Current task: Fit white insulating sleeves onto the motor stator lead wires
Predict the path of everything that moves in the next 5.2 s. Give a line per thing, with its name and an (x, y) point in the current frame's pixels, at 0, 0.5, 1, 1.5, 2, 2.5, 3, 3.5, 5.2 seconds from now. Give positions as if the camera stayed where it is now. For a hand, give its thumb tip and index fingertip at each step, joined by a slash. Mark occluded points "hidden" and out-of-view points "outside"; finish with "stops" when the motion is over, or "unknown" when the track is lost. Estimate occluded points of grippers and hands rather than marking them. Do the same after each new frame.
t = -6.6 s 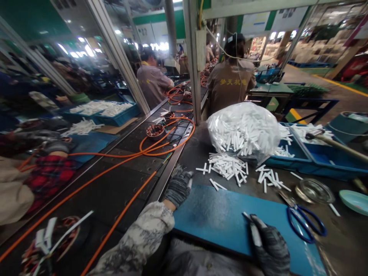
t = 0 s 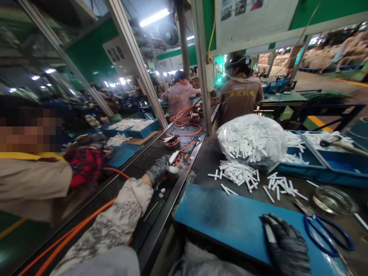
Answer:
copper-wound stator with orange cable: (175, 162) (217, 209) (215, 207) (215, 209) (216, 206) (216, 208) (218, 209) (219, 209) (217, 206)
left hand: (182, 167)/(181, 161) (212, 220)/(220, 198) (132, 168)/(125, 156) (224, 199)/(224, 197) (218, 204)/(216, 207) (217, 205)/(214, 209) (230, 215)/(231, 190) (224, 213)/(229, 201) (220, 223)/(227, 187)
right hand: (268, 227)/(264, 216) (231, 207)/(222, 198) (234, 222)/(226, 204) (231, 209)/(223, 198) (225, 209)/(217, 202) (219, 204)/(217, 203) (241, 215)/(237, 204) (232, 224)/(224, 212) (232, 233)/(228, 229)

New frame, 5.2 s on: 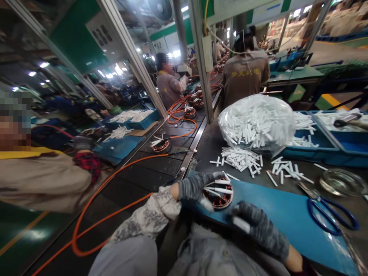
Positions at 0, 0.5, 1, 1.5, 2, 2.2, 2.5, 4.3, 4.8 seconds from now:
copper-wound stator with orange cable: (218, 192) (210, 187) (207, 185) (210, 180) (210, 181) (209, 182) (208, 182) (205, 187) (142, 188)
white insulating sleeve: hidden hidden hidden hidden (252, 182) (232, 191) (229, 191) (221, 200) (152, 181)
left hand: (220, 207)/(228, 174) (216, 203)/(213, 174) (210, 202)/(212, 181) (208, 194)/(214, 189) (211, 192)/(215, 190) (212, 193)/(216, 190) (209, 192)/(214, 189) (213, 202)/(211, 194) (151, 189)/(144, 184)
right hand: (233, 216)/(229, 212) (225, 199)/(227, 179) (208, 198)/(208, 198) (234, 187)/(232, 189) (255, 185)/(253, 179) (244, 194)/(239, 190) (242, 191)/(236, 188) (236, 212)/(229, 194) (262, 224)/(256, 215)

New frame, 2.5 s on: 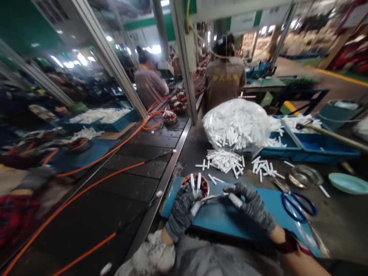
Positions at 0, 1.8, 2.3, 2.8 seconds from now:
copper-wound stator with orange cable: (195, 188) (191, 192) (116, 203) (78, 206)
white insulating sleeve: (217, 196) (208, 204) (129, 193) (92, 192)
left hand: (196, 198)/(201, 194) (200, 207)/(197, 199) (127, 202)/(118, 197) (127, 203)/(128, 192)
right hand: (228, 194)/(223, 191) (223, 214)/(216, 198) (246, 222)/(240, 213) (252, 216)/(245, 208)

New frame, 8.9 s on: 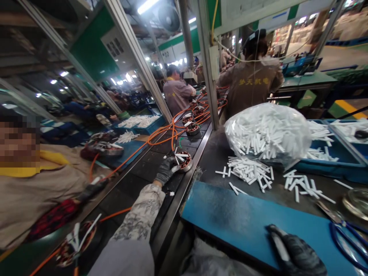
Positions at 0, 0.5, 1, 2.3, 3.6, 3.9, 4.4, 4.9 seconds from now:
copper-wound stator with orange cable: (182, 161) (182, 165) (201, 195) (228, 209) (222, 208) (226, 211) (229, 206) (229, 207)
left hand: (181, 164)/(180, 162) (186, 175)/(184, 166) (213, 218)/(216, 198) (234, 201)/(235, 201) (230, 205)/(225, 206) (239, 216)/(244, 196) (236, 195)/(234, 187) (229, 207)/(235, 203)
right hand: (285, 246)/(270, 235) (287, 247)/(268, 235) (261, 229)/(251, 219) (249, 219)/(241, 203) (228, 210)/(226, 201) (246, 209)/(240, 199) (260, 219)/(253, 210) (234, 208)/(228, 202)

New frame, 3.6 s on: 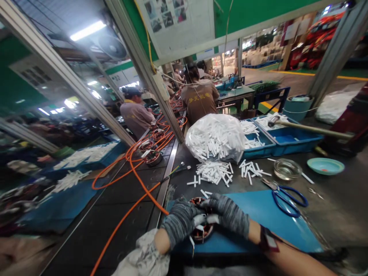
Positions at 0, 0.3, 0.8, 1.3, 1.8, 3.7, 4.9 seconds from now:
copper-wound stator with orange cable: (198, 221) (202, 221) (202, 216) (202, 216) (203, 222) (195, 210) (192, 206)
left hand: (205, 214)/(202, 217) (215, 221)/(215, 199) (205, 201)/(203, 194) (202, 216)/(208, 210) (205, 217)/(202, 217) (204, 231)/(199, 201) (194, 216)/(198, 210)
right hand: (203, 219)/(201, 211) (216, 211)/(211, 203) (228, 215)/(223, 209) (205, 216)/(201, 212) (204, 215)/(204, 215) (204, 225)/(208, 240) (243, 188)/(241, 181)

